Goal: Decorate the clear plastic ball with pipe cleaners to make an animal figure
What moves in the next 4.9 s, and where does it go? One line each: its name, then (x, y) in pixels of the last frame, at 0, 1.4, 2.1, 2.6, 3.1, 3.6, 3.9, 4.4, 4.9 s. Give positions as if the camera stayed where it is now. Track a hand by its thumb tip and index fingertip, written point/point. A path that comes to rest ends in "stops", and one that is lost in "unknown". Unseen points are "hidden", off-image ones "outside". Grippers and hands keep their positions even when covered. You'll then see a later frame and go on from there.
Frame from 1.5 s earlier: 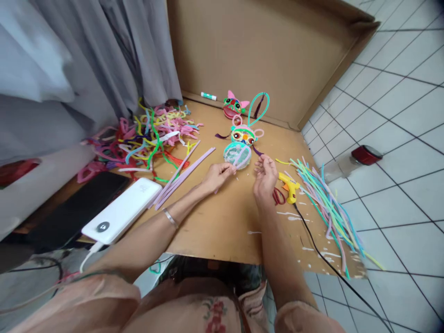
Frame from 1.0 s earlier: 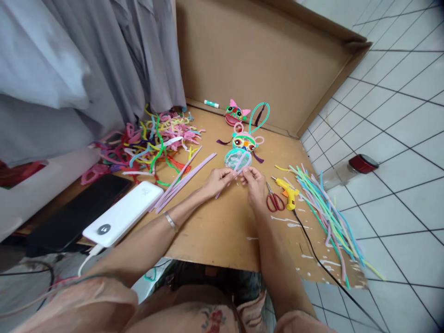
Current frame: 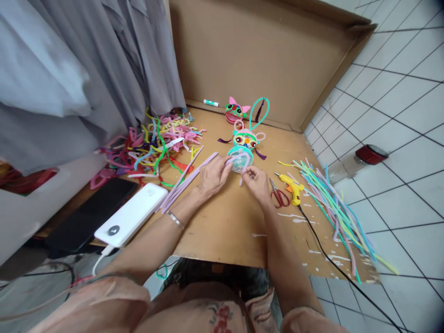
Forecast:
lilac pipe cleaner: (240, 157) (237, 156) (234, 162) (233, 167) (235, 169) stops
left hand: (231, 165)/(231, 159) (227, 160)/(227, 169) (229, 167)/(231, 170) (228, 170)/(231, 173) (227, 175)/(228, 181) (230, 174)/(234, 175) (231, 174)/(234, 175) (230, 171)/(233, 173) (230, 169)/(231, 172)
right hand: (243, 174)/(243, 177) (243, 170)/(241, 170) (245, 169)/(240, 170) (241, 173)/(238, 174) (245, 172)/(246, 172) (250, 168)/(253, 167) (248, 168)/(251, 167) (246, 169)/(249, 168) (246, 171)/(249, 169)

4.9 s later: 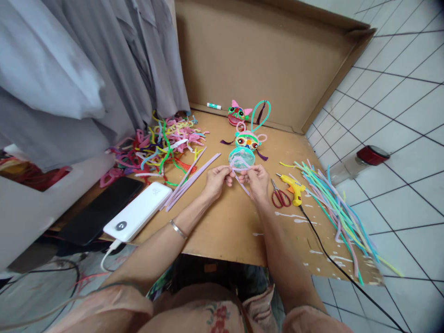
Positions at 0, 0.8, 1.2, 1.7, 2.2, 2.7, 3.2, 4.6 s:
lilac pipe cleaner: (239, 168) (239, 171) (237, 173) (245, 178) (238, 170) (237, 169) (239, 168) (239, 164)
left hand: (232, 169)/(233, 172) (234, 169)/(233, 176) (234, 170)/(231, 178) (246, 178)/(240, 188) (236, 168)/(232, 177) (235, 167)/(231, 176) (236, 167)/(234, 174) (237, 168)/(234, 172)

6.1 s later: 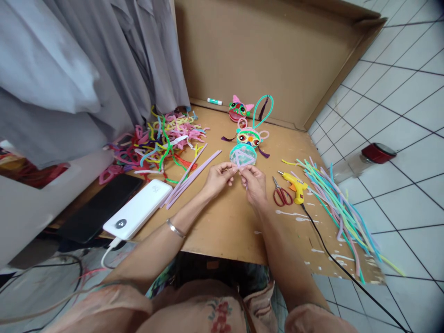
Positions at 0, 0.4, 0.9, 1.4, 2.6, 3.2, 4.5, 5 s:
left hand: (241, 169)/(236, 171) (239, 168)/(234, 171) (236, 168)/(237, 172) (237, 165)/(234, 172) (234, 162)/(230, 169) (229, 166)/(228, 170) (232, 163)/(231, 166) (227, 162)/(228, 164)

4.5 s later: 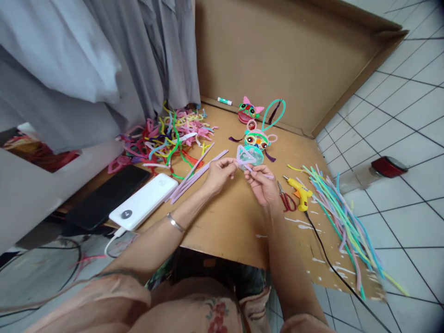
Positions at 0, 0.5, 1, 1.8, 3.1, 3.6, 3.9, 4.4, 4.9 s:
lilac pipe cleaner: (245, 159) (242, 159) (244, 166) (245, 164) (248, 165) (238, 159) (249, 172) (255, 190) (257, 184)
left hand: (240, 163)/(238, 167) (235, 163)/(235, 164) (238, 168)/(239, 169) (238, 168)/(237, 171) (247, 168)/(241, 172) (238, 159)/(230, 168) (245, 172)/(237, 180) (251, 192)/(247, 195) (254, 187)/(248, 190)
right hand: (251, 173)/(255, 172) (251, 172)/(252, 169) (242, 181)/(239, 174) (242, 177)/(243, 175) (244, 170)/(245, 175) (245, 172)/(244, 176) (252, 170)/(250, 175) (252, 171)/(256, 176) (249, 170)/(254, 179)

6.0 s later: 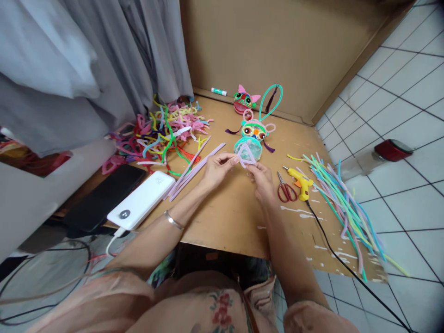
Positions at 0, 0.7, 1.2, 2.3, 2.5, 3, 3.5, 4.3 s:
lilac pipe cleaner: (246, 156) (247, 156) (246, 156) (243, 154) (243, 154) (233, 149) (243, 159) (254, 177)
left hand: (242, 158)/(239, 162) (242, 159)/(238, 169) (241, 158)/(237, 167) (238, 154)/(233, 166) (241, 156)/(236, 165) (231, 147)/(224, 161) (242, 161)/(235, 170) (251, 178)/(247, 182)
right hand: (246, 165)/(248, 167) (243, 159)/(245, 164) (240, 160)/(241, 167) (241, 161)/(240, 169) (241, 160)/(239, 168) (238, 165)/(237, 162) (247, 161)/(249, 157) (247, 165)/(249, 162)

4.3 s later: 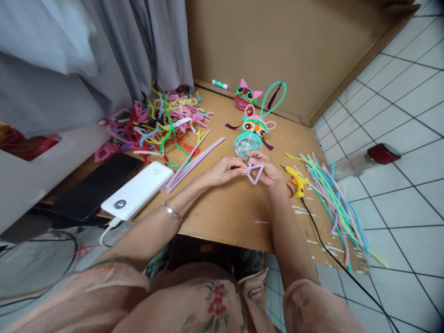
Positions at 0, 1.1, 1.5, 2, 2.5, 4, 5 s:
lilac pipe cleaner: (254, 172) (247, 154) (245, 153) (238, 149) (241, 151) (244, 153) (248, 155)
left hand: (251, 173)/(247, 177) (243, 155)/(238, 164) (244, 155)/(239, 161) (239, 148)/(232, 157) (242, 150)/(234, 160) (245, 153)/(236, 164) (244, 159)/(242, 165)
right hand: (248, 160)/(250, 157) (242, 159)/(244, 162) (240, 161)/(243, 165) (239, 162)/(239, 162) (239, 161)/(239, 164) (240, 159)/(241, 163) (243, 160)/(245, 166)

